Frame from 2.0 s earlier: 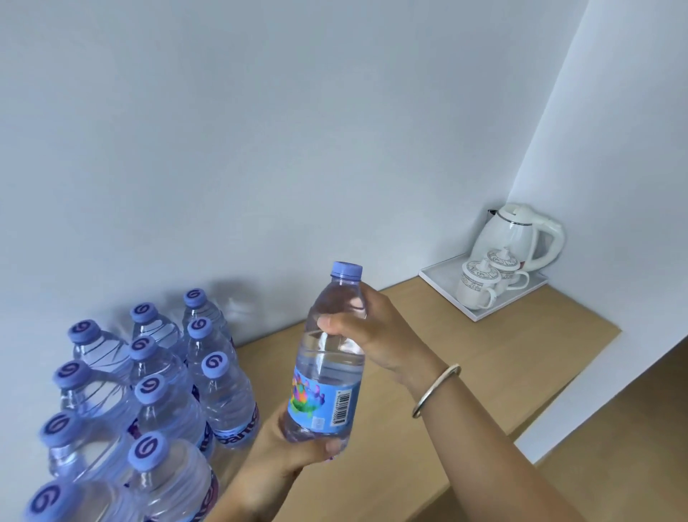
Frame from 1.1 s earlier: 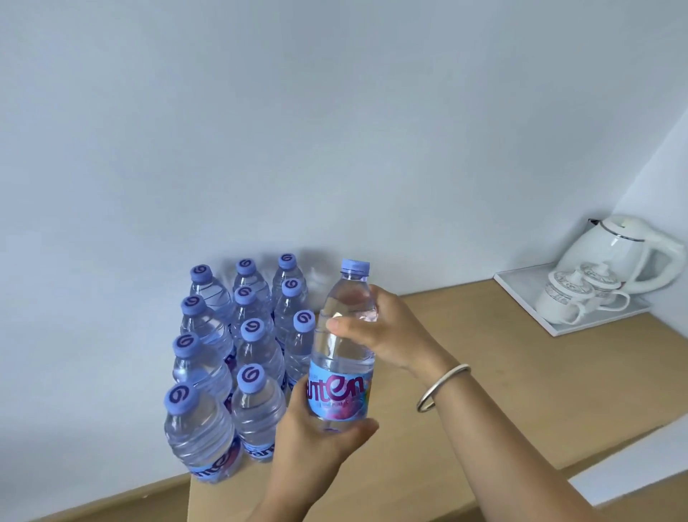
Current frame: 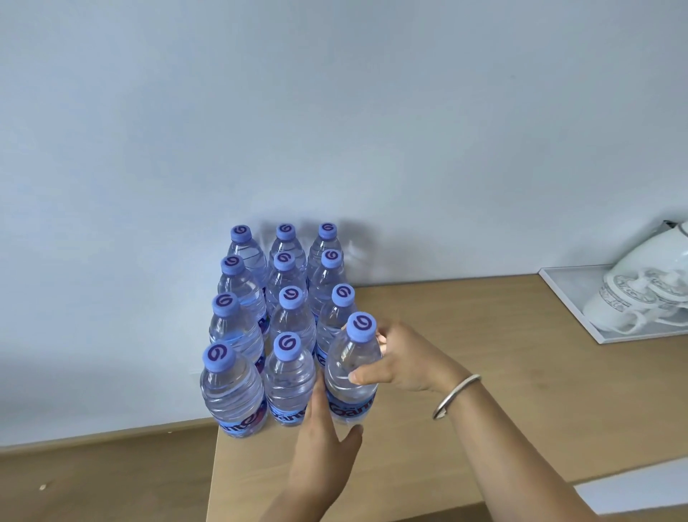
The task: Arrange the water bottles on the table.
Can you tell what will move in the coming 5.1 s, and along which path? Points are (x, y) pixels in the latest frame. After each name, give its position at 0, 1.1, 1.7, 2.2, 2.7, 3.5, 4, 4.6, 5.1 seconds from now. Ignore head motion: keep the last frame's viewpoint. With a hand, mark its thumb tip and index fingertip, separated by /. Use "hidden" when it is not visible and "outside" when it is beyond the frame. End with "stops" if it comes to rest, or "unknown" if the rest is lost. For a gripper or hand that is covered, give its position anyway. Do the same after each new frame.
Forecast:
clear water bottle with blue cap: (353, 369) (342, 380) (342, 376) (346, 375) stops
left hand: (360, 425)/(325, 360) (183, 380)/(183, 370) (209, 371)/(241, 369) (216, 373)/(248, 368) (185, 355)/(212, 358) (207, 311)/(224, 336) (221, 282)/(258, 305) (218, 254)/(227, 275) (232, 255)/(254, 261)
right hand: (349, 375)/(339, 345) (330, 404)/(347, 355) (323, 419)/(339, 363) (326, 415)/(340, 364) (377, 393)/(348, 358) (372, 307)/(352, 324) (342, 279)/(314, 300) (336, 246)/(310, 264) (334, 250)/(313, 269)

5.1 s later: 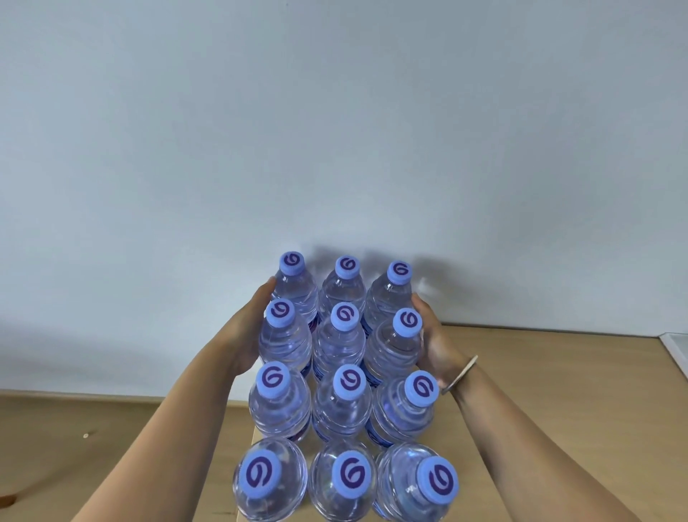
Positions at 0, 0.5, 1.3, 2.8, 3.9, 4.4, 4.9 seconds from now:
left hand: (277, 281)/(301, 289) (274, 277)/(301, 297) (278, 277)/(297, 292) (207, 339)/(228, 322) outside/(249, 373) (324, 516)/(245, 397) outside/(325, 457)
right hand: (404, 292)/(371, 306) (400, 292)/(368, 303) (408, 292)/(369, 303) (456, 336)/(430, 333) outside/(418, 427) outside/(405, 425) outside/(392, 445)

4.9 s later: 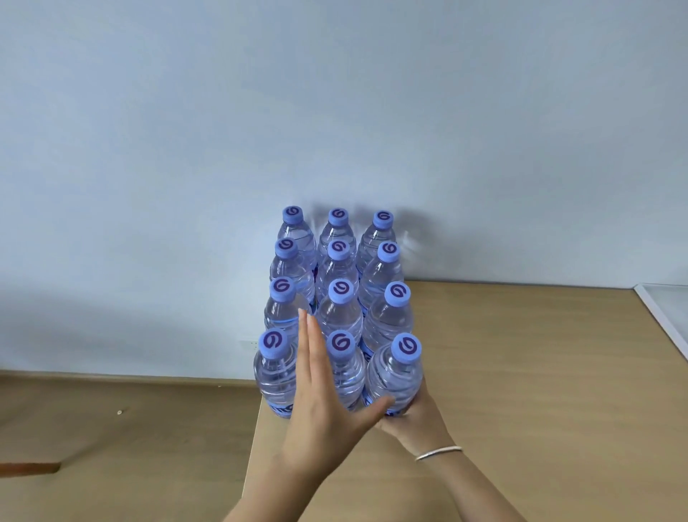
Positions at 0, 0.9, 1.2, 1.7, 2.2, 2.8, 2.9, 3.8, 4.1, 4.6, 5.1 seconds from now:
left hand: (396, 398)/(318, 310) (377, 341)/(325, 280) (375, 322)/(354, 274) (323, 428)/(226, 353) (339, 414)/(254, 357) (361, 410)/(269, 341) (373, 407)/(311, 337) (375, 404)/(364, 339) (388, 416)/(378, 342) (284, 293)/(295, 289) (286, 293)/(265, 265)
right hand: (362, 418)/(385, 367) (383, 425)/(404, 341) (370, 420)/(397, 339) (363, 428)/(384, 376) (363, 419)/(384, 376) (424, 358)/(432, 305) (415, 327)/(423, 284) (367, 322)/(382, 278) (368, 329)/(382, 277) (401, 264)/(376, 275) (420, 275)/(412, 268)

